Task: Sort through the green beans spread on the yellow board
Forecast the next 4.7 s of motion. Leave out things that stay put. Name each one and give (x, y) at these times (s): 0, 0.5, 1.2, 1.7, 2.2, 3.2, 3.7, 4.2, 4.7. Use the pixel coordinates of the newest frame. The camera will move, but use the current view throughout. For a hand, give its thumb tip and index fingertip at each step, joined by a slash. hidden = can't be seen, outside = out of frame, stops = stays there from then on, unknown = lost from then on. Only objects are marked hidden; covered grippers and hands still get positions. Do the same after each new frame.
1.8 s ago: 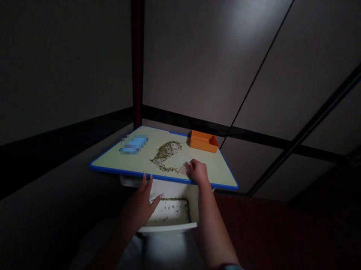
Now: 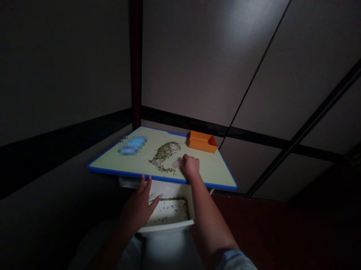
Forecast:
small translucent pink scraper: (178, 164) (181, 167) (180, 172) (181, 171) (181, 171) (179, 171) stops
right hand: (183, 159)/(183, 160) (187, 163)/(186, 165) (185, 167)/(184, 170) (187, 165)/(185, 168) (187, 166)/(186, 169) (185, 165)/(184, 168) stops

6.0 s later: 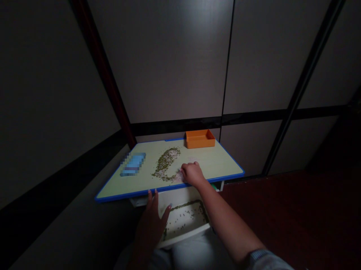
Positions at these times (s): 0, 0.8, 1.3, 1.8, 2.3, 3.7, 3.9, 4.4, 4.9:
small translucent pink scraper: (179, 176) (174, 177) (175, 177) (175, 179) (175, 178) (173, 179) (175, 176) (185, 171) (188, 173)
right hand: (181, 170)/(183, 171) (177, 171)/(178, 172) (178, 170)/(179, 172) (178, 171)/(180, 173) (178, 171)/(179, 172) (178, 172)/(179, 175) (178, 171)/(180, 173) (189, 165)/(189, 167) (192, 167)/(192, 170)

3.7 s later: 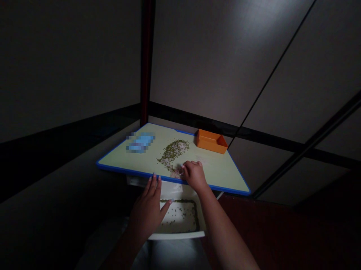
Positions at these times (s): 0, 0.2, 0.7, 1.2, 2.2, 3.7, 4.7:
small translucent pink scraper: (177, 171) (179, 169) (190, 167) (192, 171) (192, 171) (189, 173) (186, 172)
right hand: (184, 166)/(183, 169) (185, 166)/(185, 168) (196, 163)/(195, 165) (198, 166)/(197, 169) (198, 166)/(198, 168) (195, 168)/(193, 171) (191, 167)/(191, 170)

